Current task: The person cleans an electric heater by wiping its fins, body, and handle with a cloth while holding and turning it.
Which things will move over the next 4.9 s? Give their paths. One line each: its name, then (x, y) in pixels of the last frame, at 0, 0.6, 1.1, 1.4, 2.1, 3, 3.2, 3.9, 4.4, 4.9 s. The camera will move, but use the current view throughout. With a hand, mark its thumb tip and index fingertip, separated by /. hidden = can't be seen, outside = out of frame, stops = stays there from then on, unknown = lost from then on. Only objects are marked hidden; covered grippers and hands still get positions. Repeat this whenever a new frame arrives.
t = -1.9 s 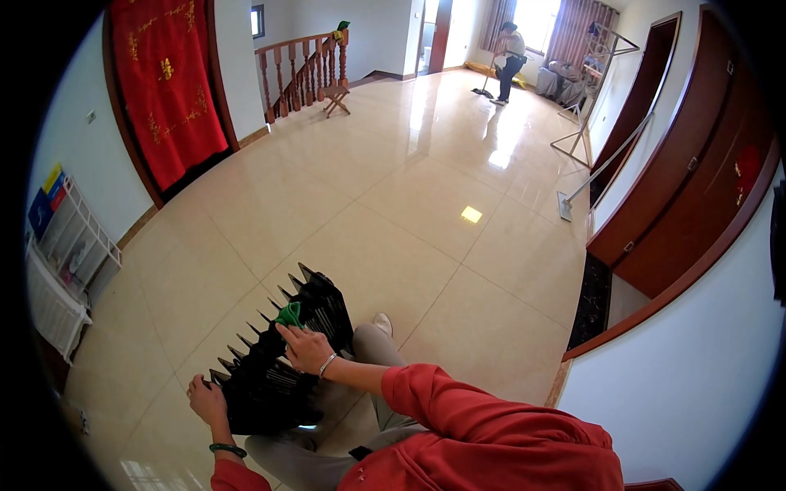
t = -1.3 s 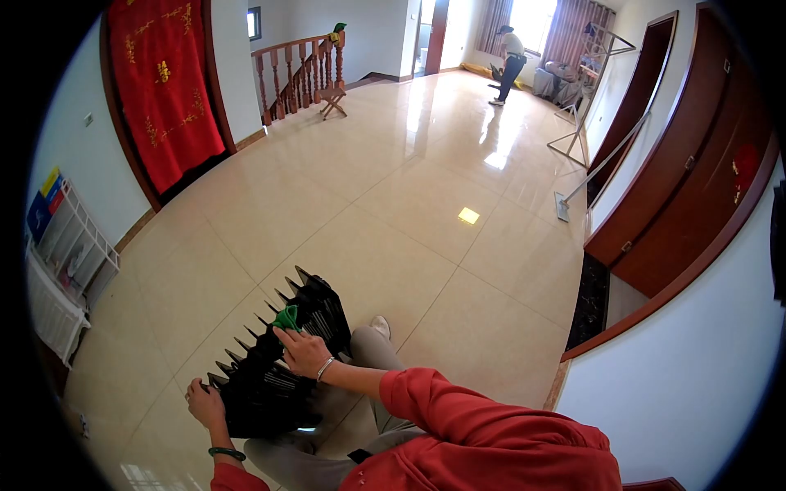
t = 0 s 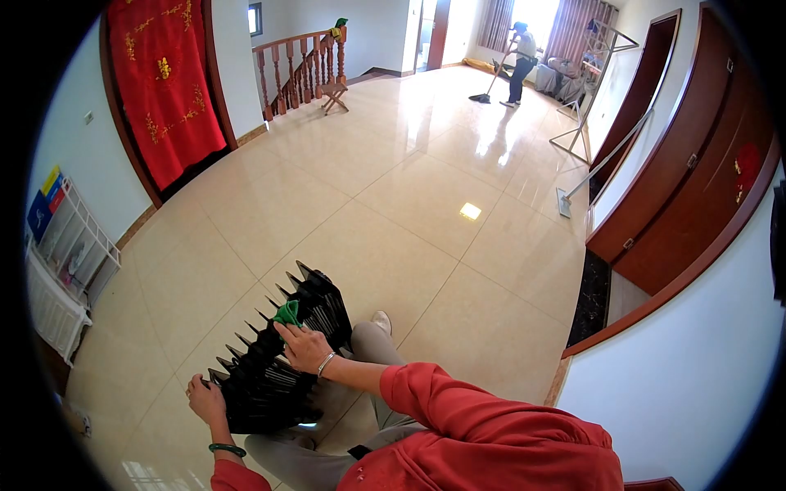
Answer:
green cloth: (287, 313) (287, 313) (287, 313) (287, 313) (288, 313) (289, 312) (289, 311) (314, 362) (333, 368) (342, 377)
right hand: (287, 346)/(278, 322) (287, 346)/(278, 321) (288, 345)/(278, 321) (289, 347)/(279, 322) (291, 349)/(280, 323) (292, 349)/(281, 320) (299, 347)/(283, 326) (317, 361)/(307, 342) (331, 367)/(328, 360) (339, 360)/(337, 360)

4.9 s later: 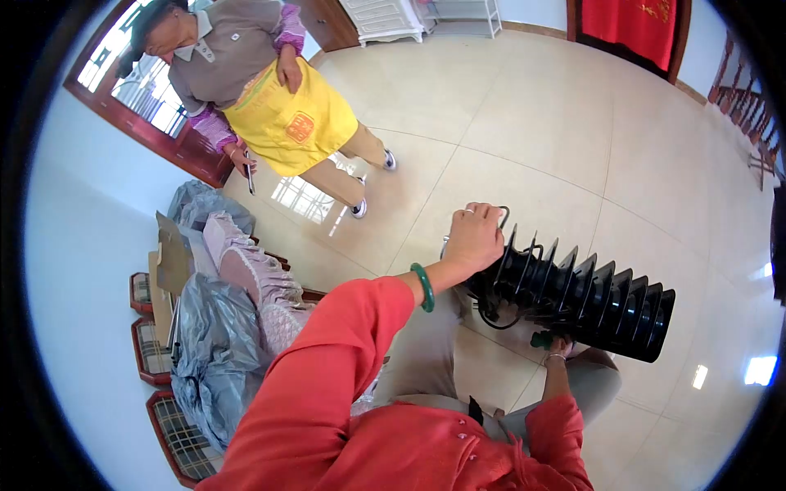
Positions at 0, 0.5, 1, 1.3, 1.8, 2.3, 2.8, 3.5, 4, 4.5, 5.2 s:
black finned electric heater: (567, 298) (562, 297) (562, 296) (567, 296) (565, 294) (564, 293) (561, 290) (562, 293) (559, 299) (552, 300) (551, 297)
green cloth: (542, 340) (556, 349) (609, 360) (618, 332) (620, 326) (616, 326) (602, 356) (625, 348) (619, 325) (615, 349) (616, 337)
left hand: (495, 230)/(498, 213) (496, 229)/(496, 215) (495, 223)/(499, 206) (497, 217)/(501, 203) (492, 221)/(497, 206) (491, 221)/(495, 205) (491, 220)/(496, 205) (493, 222)/(496, 206) (499, 221)/(499, 206) (478, 232)/(482, 218) (476, 234)/(480, 217)
right hand: (560, 334)/(559, 330) (567, 359)/(578, 336) (610, 381)/(631, 356) (602, 358)/(629, 337) (593, 344)/(624, 332) (595, 344)/(621, 331) (605, 362)/(619, 356) (606, 363)/(631, 353) (605, 349)/(624, 335) (601, 374)/(624, 361) (588, 360)/(611, 349)

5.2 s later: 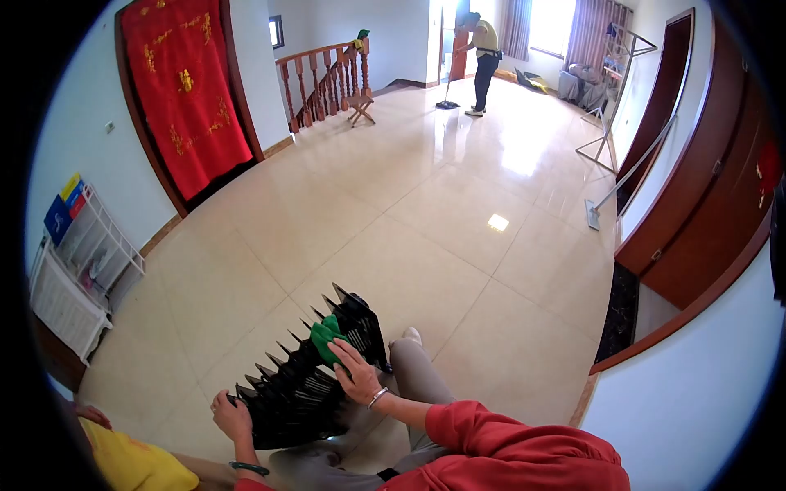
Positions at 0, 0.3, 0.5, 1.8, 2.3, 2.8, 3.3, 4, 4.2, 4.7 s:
green cloth: (327, 339) (332, 341) (339, 348) (374, 365) (365, 347) (362, 309) (365, 308) (374, 349) (375, 355) (380, 366)
right hand: (339, 364)/(333, 345) (346, 363)/(344, 344) (354, 368)/(353, 351) (377, 361)/(376, 357) (370, 344)/(364, 337) (382, 311)/(377, 297) (390, 307)/(387, 292) (377, 342)/(374, 332) (379, 346)/(376, 336) (383, 355)/(380, 355)

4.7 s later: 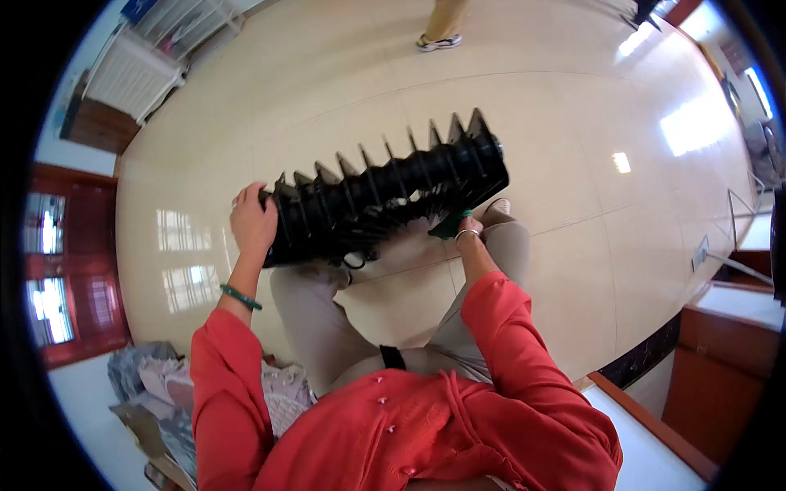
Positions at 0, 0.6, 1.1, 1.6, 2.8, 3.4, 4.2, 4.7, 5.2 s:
black finned electric heater: (383, 194) (359, 214) (352, 228) (363, 213) (367, 215) (363, 216) (336, 236) (342, 249) (380, 228)
green cloth: (450, 225) (414, 255) (285, 251) (264, 224) (264, 216) (263, 222) (256, 237) (268, 255) (293, 275)
left hand: (261, 208)/(257, 194) (252, 205)/(242, 193) (249, 200)/(250, 192) (247, 210)/(248, 202) (252, 214)/(253, 208) (254, 212)/(257, 204) (252, 219)/(253, 211) (258, 243)/(259, 234) (283, 276)/(279, 263)
right hand: (460, 216)/(457, 214) (430, 247)/(423, 240) (321, 245)/(306, 231) (276, 226)/(275, 210) (286, 249)/(257, 225) (285, 250)/(254, 228) (288, 258)/(252, 240) (300, 275)/(261, 263) (329, 301)/(292, 294)

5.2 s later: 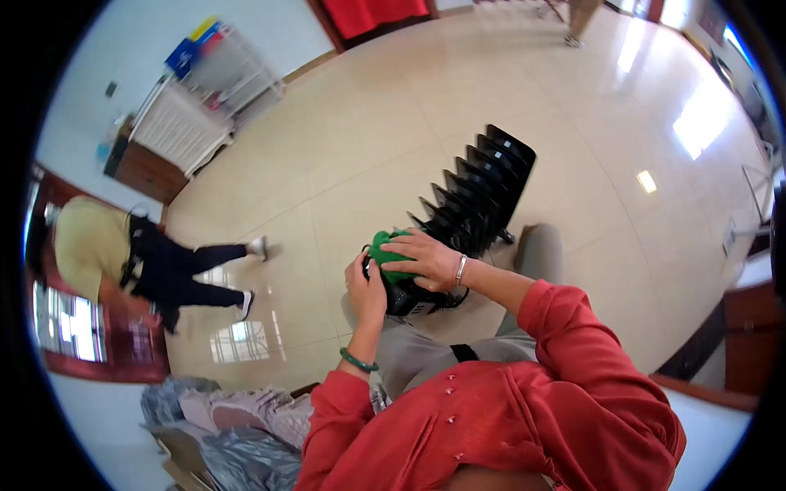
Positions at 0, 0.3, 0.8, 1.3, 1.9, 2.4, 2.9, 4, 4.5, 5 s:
black finned electric heater: (461, 215) (473, 222) (467, 208) (444, 205) (442, 207) (458, 190) (470, 184) (433, 236) (423, 253) (430, 255)
green cloth: (391, 253) (429, 271) (465, 261) (475, 232) (490, 228) (488, 225) (490, 216) (483, 205) (482, 208) (391, 222)
left hand: (375, 262)/(370, 254) (424, 295)/(400, 281) (481, 292)/(447, 273) (506, 298)/(468, 254) (482, 274)/(480, 250) (411, 176)/(400, 163) (416, 123)/(401, 115) (351, 254)/(349, 267) (352, 278)/(354, 289) (328, 247)/(340, 252)
right hand: (419, 278)/(390, 266) (462, 282)/(431, 281) (496, 255)/(462, 255) (494, 229)/(479, 221) (505, 216)/(494, 213) (505, 223)/(494, 218) (497, 222)/(493, 220) (499, 198)/(491, 204) (493, 195)/(485, 197) (408, 218)/(386, 201)

